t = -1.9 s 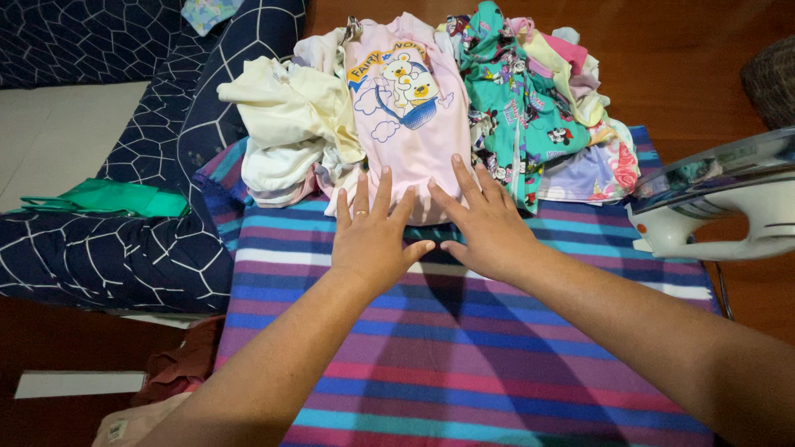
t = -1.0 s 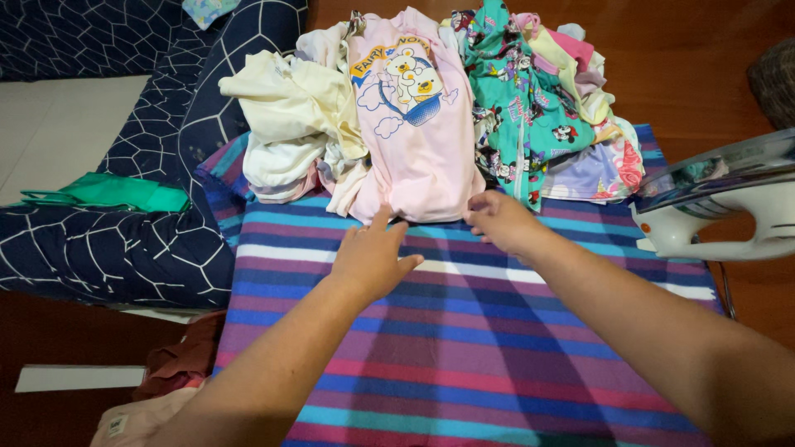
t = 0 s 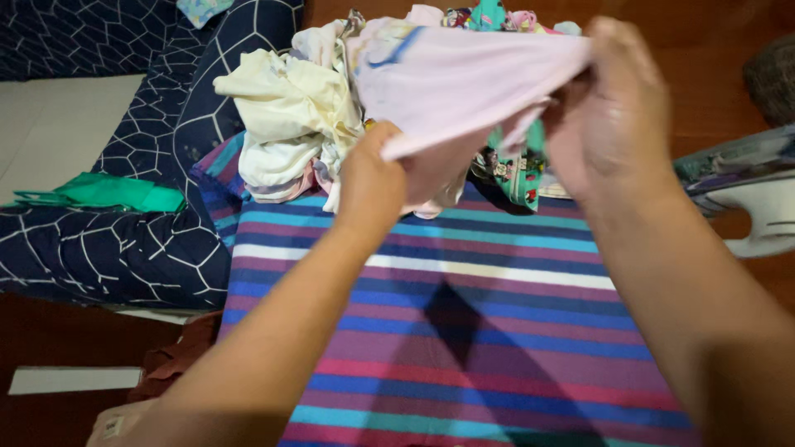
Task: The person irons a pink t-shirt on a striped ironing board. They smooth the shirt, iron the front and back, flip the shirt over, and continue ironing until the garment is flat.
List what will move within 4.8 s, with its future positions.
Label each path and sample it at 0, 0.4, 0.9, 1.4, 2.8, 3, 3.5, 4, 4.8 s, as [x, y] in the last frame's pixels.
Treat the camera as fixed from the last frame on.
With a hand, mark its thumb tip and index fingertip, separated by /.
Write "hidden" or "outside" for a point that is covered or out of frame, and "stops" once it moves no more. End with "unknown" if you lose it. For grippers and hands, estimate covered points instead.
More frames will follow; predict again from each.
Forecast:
pink t-shirt with bear print: [447, 99] [431, 149] [451, 267] [465, 365] [465, 365] [465, 365] [466, 347] [461, 234] [464, 238]
white garment: hidden hidden hidden [424, 242] [463, 102] [493, 71] [525, 73] stops
small plain pink garment: hidden hidden hidden [363, 176] [403, 124] [414, 141] stops
left hand: [389, 158]/[406, 138] [396, 202]/[384, 179] [415, 306]/[445, 311] [336, 214]/[330, 201] [400, 157]/[400, 144] [417, 216]/[403, 199] [385, 235]/[379, 220] [415, 301]/[405, 262] [393, 230]/[391, 220]
right hand: [600, 23]/[581, 39] [529, 163]/[528, 156] [539, 224]/[519, 226] [474, 210]/[475, 200] [503, 93]/[510, 62] [512, 91]/[518, 47] [485, 276]/[484, 273] [508, 291]/[507, 260] [532, 251]/[530, 241]

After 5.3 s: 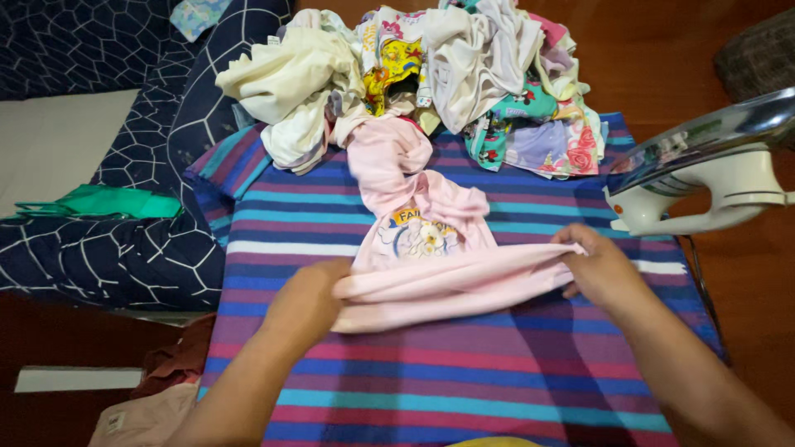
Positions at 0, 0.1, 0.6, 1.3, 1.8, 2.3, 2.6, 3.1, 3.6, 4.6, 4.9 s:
pink t-shirt with bear print: [429, 255] [427, 249] [451, 83] [410, 222] [411, 226] [417, 249] [411, 284] [410, 284] [422, 277] stops
left hand: [337, 290]/[342, 269] [327, 280]/[321, 262] [270, 86]/[270, 54] [289, 309]/[291, 289] [279, 329]/[286, 312] [293, 373]/[303, 358] [283, 418]/[291, 415] [395, 300]/[391, 262] [354, 206]/[356, 192] [331, 191]/[330, 175] [329, 169]/[328, 154]
right hand: [554, 251]/[547, 246] [536, 244]/[523, 242] [629, 105]/[632, 88] [543, 272]/[544, 262] [565, 284]/[562, 271] [565, 331]/[559, 315] [569, 378]/[566, 374] [428, 292]/[427, 256] [469, 178]/[467, 156] [442, 161]/[436, 151] [493, 189]/[494, 179]

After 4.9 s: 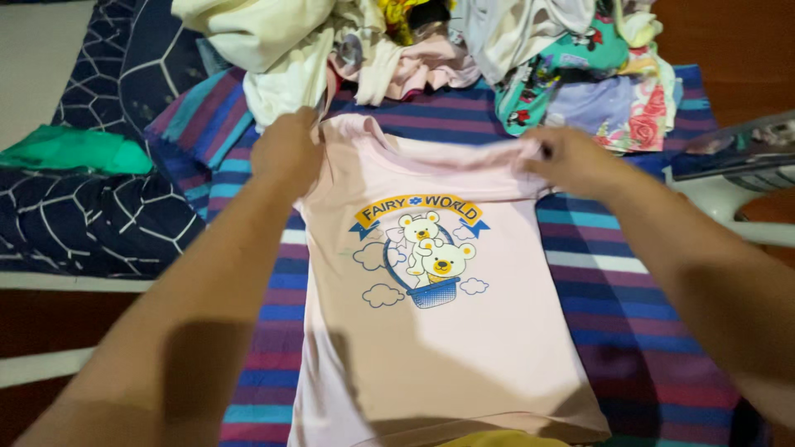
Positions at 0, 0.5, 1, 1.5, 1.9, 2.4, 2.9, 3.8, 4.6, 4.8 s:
pink t-shirt with bear print: [429, 273] [428, 274] [428, 242] [429, 244] [426, 240] [425, 255] [423, 305] [451, 297] [480, 293] [462, 302]
left hand: [316, 137]/[316, 117] [316, 144]/[304, 110] [303, 121]/[299, 121] [366, 297]/[360, 259] [310, 334]/[304, 334] [290, 359]/[292, 361] [273, 439]/[269, 440] [465, 194]/[461, 165] [487, 172]/[495, 146] [508, 219]/[517, 187]
right hand: [520, 167]/[522, 153] [534, 150]/[540, 131] [577, 95]/[575, 94] [496, 288]/[495, 249] [537, 345]/[550, 306] [578, 360]/[568, 348] [576, 424]/[574, 424] [558, 159]/[584, 158] [571, 175]/[592, 147] [528, 197]/[537, 159]

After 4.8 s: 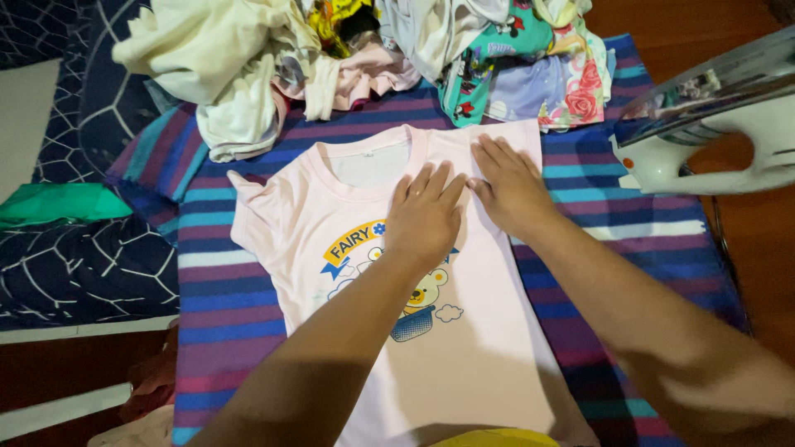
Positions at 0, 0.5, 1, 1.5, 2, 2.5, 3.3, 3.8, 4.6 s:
pink t-shirt with bear print: [416, 283] [416, 283] [378, 301] [394, 302] stops
white and chrome clothes iron: [711, 128] [711, 128] [711, 128] [711, 128] [711, 128] [711, 128] [604, 184] [522, 226] [533, 258]
left hand: [456, 206]/[459, 173] [288, 305]/[252, 282] [240, 328]/[237, 333] [381, 252]/[387, 238] [423, 197]/[418, 158] [418, 216]/[411, 172] stops
right hand: [476, 182]/[478, 144] [493, 283]/[510, 253] [482, 320]/[477, 300] [482, 205]/[480, 184] [492, 181]/[508, 145] [639, 209]/[684, 211] [609, 146]/[616, 155] [514, 176]/[540, 151] [523, 229]/[517, 167]

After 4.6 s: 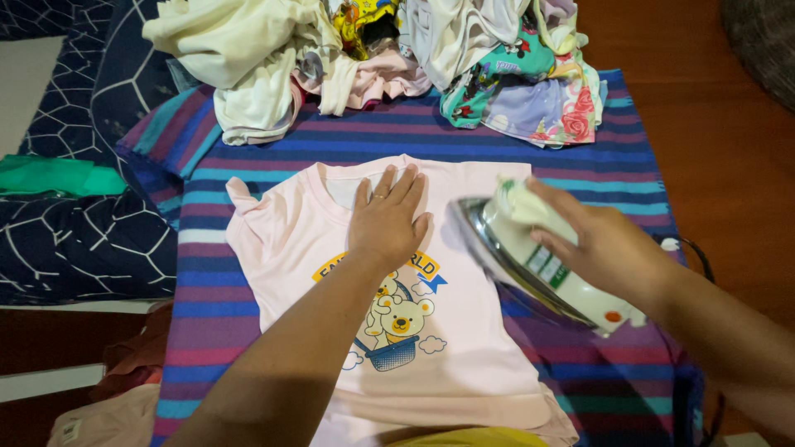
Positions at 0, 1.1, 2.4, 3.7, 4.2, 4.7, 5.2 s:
pink t-shirt with bear print: [397, 300] [397, 300] [381, 297] [382, 300] stops
white and chrome clothes iron: [540, 258] [472, 247] [522, 226] [471, 217] [398, 249] [353, 250] [326, 238]
left hand: [426, 217]/[421, 176] [230, 222]/[202, 222] [215, 227]/[197, 219] [212, 229]/[199, 222] [217, 232]/[205, 223] [215, 229]/[201, 215] [202, 190]/[198, 187]
right hand: [529, 234]/[528, 177] [458, 229]/[451, 177] [512, 188]/[528, 145] [453, 196]/[453, 146] [385, 234]/[380, 184] [339, 233]/[332, 179] [333, 217]/[320, 166]

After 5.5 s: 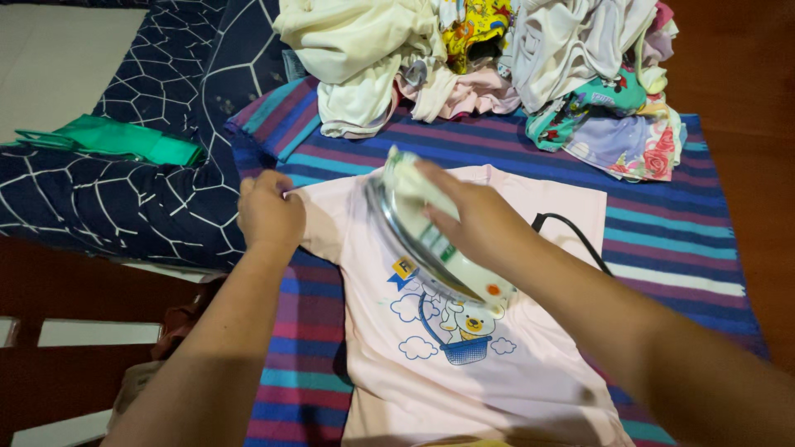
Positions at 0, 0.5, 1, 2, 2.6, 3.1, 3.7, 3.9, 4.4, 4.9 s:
white and chrome clothes iron: [435, 233] [555, 278] [606, 232] [618, 263] [621, 262] [607, 222] [598, 254] [584, 215] [620, 262] [615, 230]
left hand: [291, 192]/[288, 182] [380, 208]/[374, 181] [378, 212]/[372, 181] [373, 210]/[368, 182] [486, 215]/[488, 188] [487, 215]/[494, 198] [478, 246]/[488, 216] stops
right hand: [427, 217]/[418, 164] [559, 258]/[557, 209] [616, 199]/[635, 158] [619, 238]/[627, 191] [618, 234]/[627, 193] [601, 191]/[612, 150] [597, 226]/[607, 181] [587, 182]/[600, 140] [622, 233]/[637, 190] [618, 195]/[638, 157]

